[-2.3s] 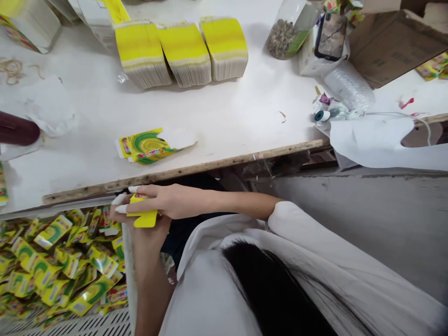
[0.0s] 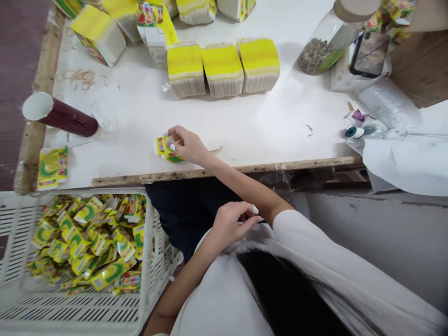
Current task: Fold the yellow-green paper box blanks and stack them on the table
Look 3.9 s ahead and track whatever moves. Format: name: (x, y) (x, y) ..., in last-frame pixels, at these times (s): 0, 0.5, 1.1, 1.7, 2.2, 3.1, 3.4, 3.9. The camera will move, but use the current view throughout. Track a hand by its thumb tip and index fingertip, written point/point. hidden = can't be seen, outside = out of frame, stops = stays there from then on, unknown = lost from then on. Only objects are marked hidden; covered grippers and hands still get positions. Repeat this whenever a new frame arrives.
left hand: (261, 217)/(256, 210) (260, 212)/(257, 197) (267, 215)/(262, 210) (268, 227)/(279, 219) (261, 218)/(268, 210) (257, 211)/(263, 211) (255, 206)/(261, 208) (255, 206)/(260, 208)
right hand: (172, 144)/(166, 138) (179, 134)/(174, 130) (196, 122)/(192, 118) (194, 127)/(186, 123) (183, 134)/(174, 134) (177, 140)/(165, 140) (176, 139)/(166, 141) (173, 140)/(166, 142)

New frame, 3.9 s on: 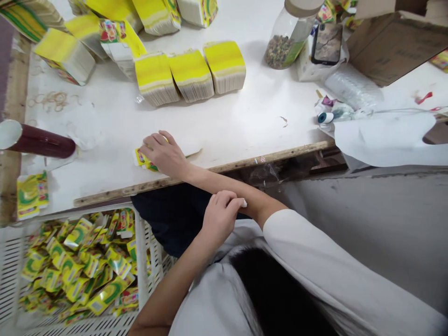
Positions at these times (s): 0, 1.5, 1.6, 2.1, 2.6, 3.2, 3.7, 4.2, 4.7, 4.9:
left hand: (237, 202)/(243, 204) (239, 205)/(238, 171) (240, 205)/(237, 171) (239, 204)/(237, 173) (239, 204)/(237, 174) (240, 203)/(239, 175) (238, 204)/(238, 175) (239, 201)/(235, 176) (242, 193)/(228, 170) (242, 193)/(220, 169)
right hand: (150, 150)/(144, 152) (149, 150)/(146, 155) (149, 149)/(146, 155) (150, 154)/(147, 153) (149, 153)/(146, 154) (149, 153)/(146, 154) (149, 154)/(146, 154) (145, 157)/(143, 159) (138, 172)/(138, 169) (138, 172)/(138, 170)

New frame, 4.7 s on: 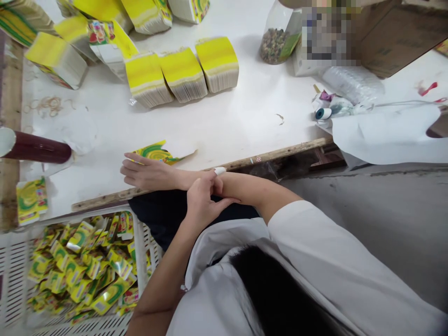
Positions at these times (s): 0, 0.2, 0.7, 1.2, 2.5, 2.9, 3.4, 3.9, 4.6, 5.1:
left hand: (237, 195)/(221, 173) (236, 195)/(213, 172) (238, 197)/(215, 171) (238, 197)/(219, 175) (314, 267)/(311, 232) (188, 183)/(183, 168) (238, 213)/(243, 204) (230, 204)/(237, 202) (234, 204)/(238, 204) (236, 205)/(239, 206)
right hand: (132, 176)/(133, 173) (131, 177)/(133, 174) (131, 176)/(133, 175) (133, 174)/(134, 175) (135, 167)/(137, 168) (135, 163)/(136, 166) (137, 165)/(136, 166) (137, 165)/(135, 168) (140, 167)/(137, 166) (139, 166)/(138, 165)

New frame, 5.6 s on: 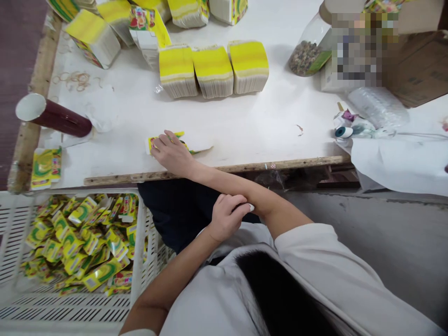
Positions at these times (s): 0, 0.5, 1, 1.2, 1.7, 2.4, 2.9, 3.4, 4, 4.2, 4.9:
yellow-green paper box blank: (175, 143) (175, 143) (175, 143) (185, 144) (189, 144) (149, 201) (150, 203) (157, 203) (175, 191) (174, 184) (189, 190)
left hand: (246, 206)/(250, 209) (247, 205)/(251, 194) (232, 212)/(241, 211) (200, 200)/(204, 198) (154, 168)/(154, 163) (85, 222)/(116, 187) (92, 222)/(125, 193) (96, 217)/(133, 199) (120, 223)/(73, 204) (166, 217)/(142, 187) (181, 208)/(162, 193)
right hand: (156, 150)/(155, 152) (159, 148)/(149, 145) (171, 145)/(167, 144) (180, 146)/(177, 138) (186, 148)/(188, 144) (154, 205)/(150, 199) (153, 213)/(146, 206) (152, 226)/(152, 206) (159, 193)/(152, 196) (153, 210)/(144, 220) (145, 208)/(148, 189)

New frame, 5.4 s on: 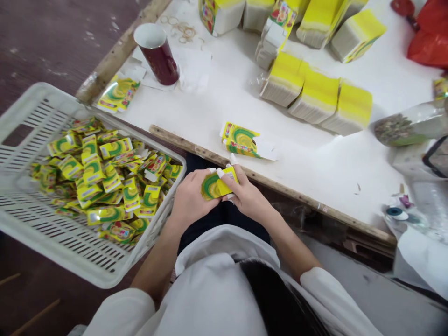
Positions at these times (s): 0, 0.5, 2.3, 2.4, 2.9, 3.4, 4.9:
yellow-green paper box blank: (243, 141) (243, 141) (211, 171) (214, 177) (221, 183) (234, 190) (220, 185)
right hand: (225, 193)/(217, 174) (223, 196)/(228, 162) (218, 183)/(219, 177) (227, 178)/(226, 180) (235, 184)/(231, 178) (234, 179)/(226, 157) (231, 191)/(219, 185)

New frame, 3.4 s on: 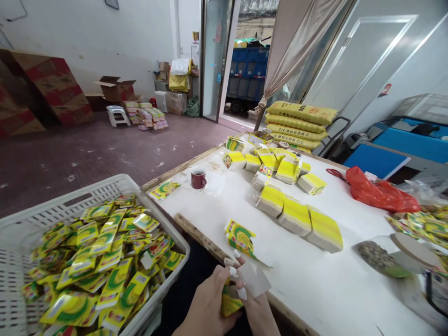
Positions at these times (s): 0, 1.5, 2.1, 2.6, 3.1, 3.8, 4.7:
yellow-green paper box blank: (236, 294) (223, 285) hidden hidden hidden hidden hidden
yellow-green paper box blank: (242, 238) (242, 238) (245, 237) (245, 241) (212, 268) (231, 283) (225, 282)
left hand: (236, 311)/(238, 275) (225, 303)/(224, 265) (159, 254)/(183, 250) (212, 273)/(220, 258) (204, 269)/(213, 258) (240, 310)/(234, 267) (226, 302)/(225, 269)
right hand: (236, 278)/(230, 253) (232, 297)/(221, 285) (257, 252)/(257, 247) (246, 260)/(256, 253) (219, 293)/(225, 274) (248, 279)/(264, 252) (233, 294)/(230, 265)

